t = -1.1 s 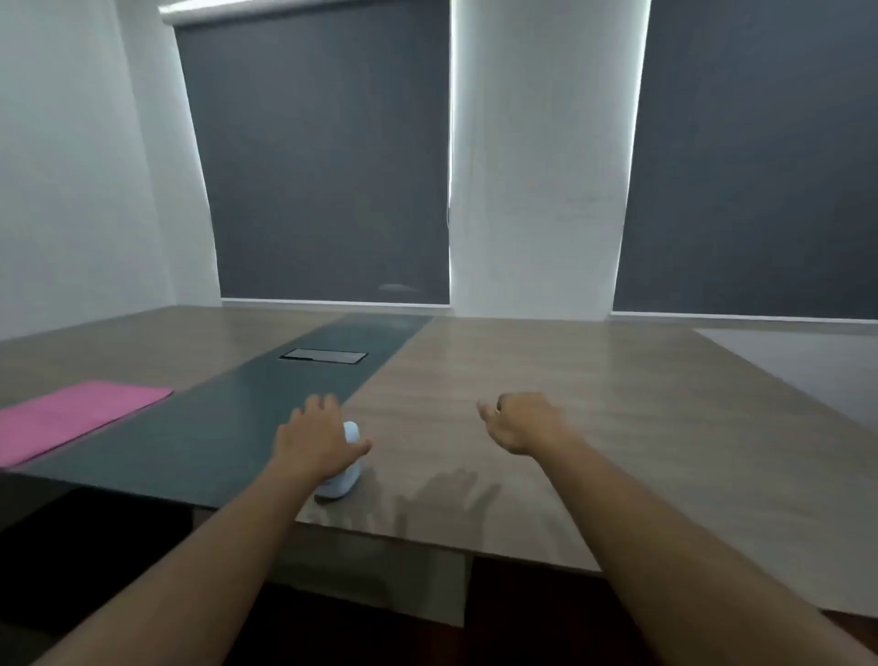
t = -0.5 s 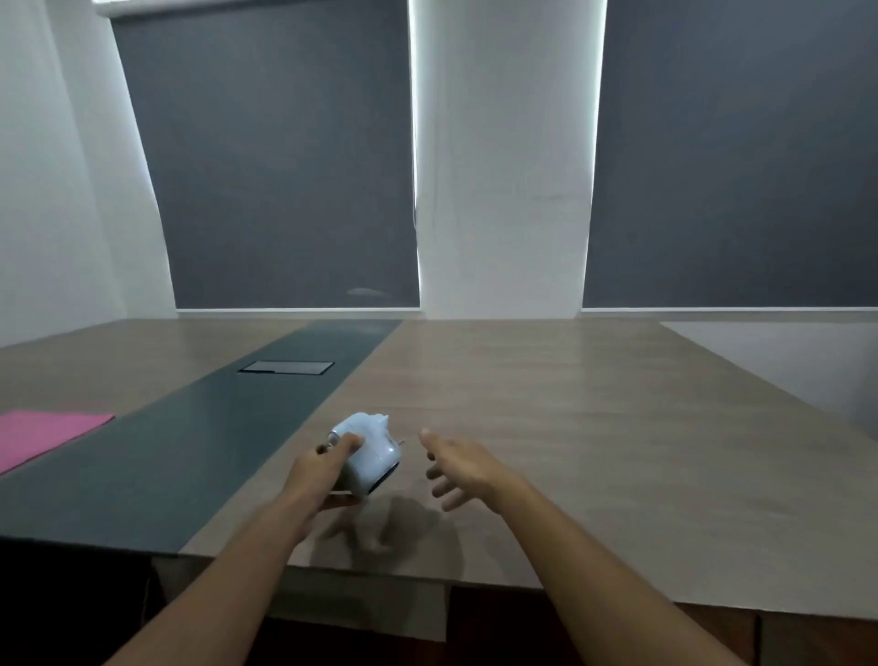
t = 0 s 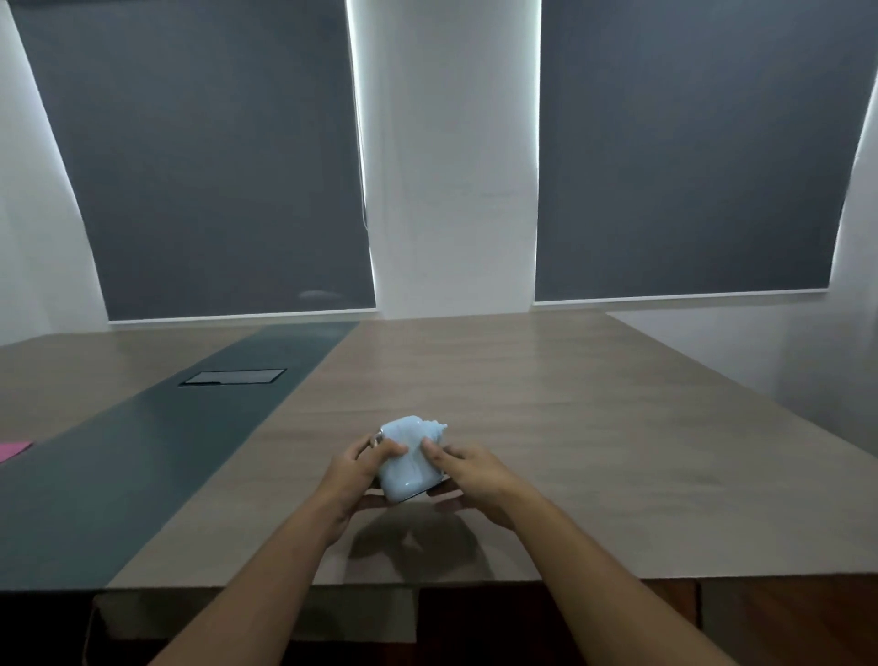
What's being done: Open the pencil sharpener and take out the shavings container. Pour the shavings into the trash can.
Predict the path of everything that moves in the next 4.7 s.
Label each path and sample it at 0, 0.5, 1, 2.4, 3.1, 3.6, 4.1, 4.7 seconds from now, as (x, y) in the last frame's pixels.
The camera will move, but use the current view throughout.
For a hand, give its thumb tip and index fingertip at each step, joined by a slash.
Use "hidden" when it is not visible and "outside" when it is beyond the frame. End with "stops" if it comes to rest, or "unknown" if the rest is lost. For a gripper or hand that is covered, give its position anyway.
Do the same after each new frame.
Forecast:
light blue pencil sharpener: (409, 457) (368, 468) (319, 487) hidden hidden hidden hidden hidden
translucent shavings container: hidden (438, 472) (443, 471) outside outside outside outside outside
left hand: (405, 450)/(407, 443) (372, 461)/(361, 443) (346, 488)/(296, 473) outside outside unknown
right hand: (420, 439)/(417, 461) (452, 444)/(446, 464) (457, 458)/(463, 460) outside outside outside outside outside

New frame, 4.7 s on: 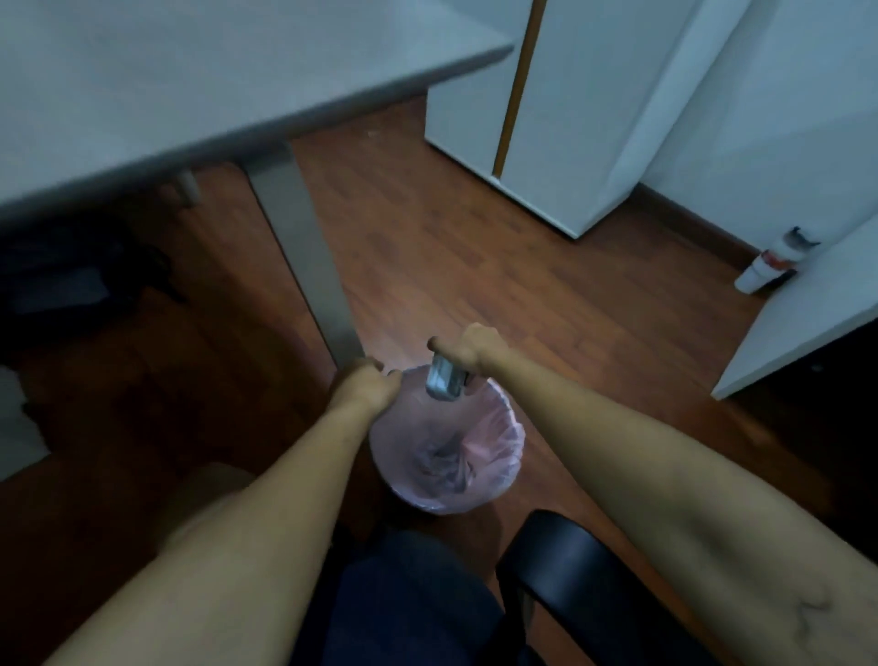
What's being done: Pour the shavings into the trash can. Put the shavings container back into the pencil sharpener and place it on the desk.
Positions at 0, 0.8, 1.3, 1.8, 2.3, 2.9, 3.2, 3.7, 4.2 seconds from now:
translucent shavings container: (446, 375) outside hidden hidden hidden hidden hidden hidden hidden
right hand: (431, 343)/(457, 369) outside unknown

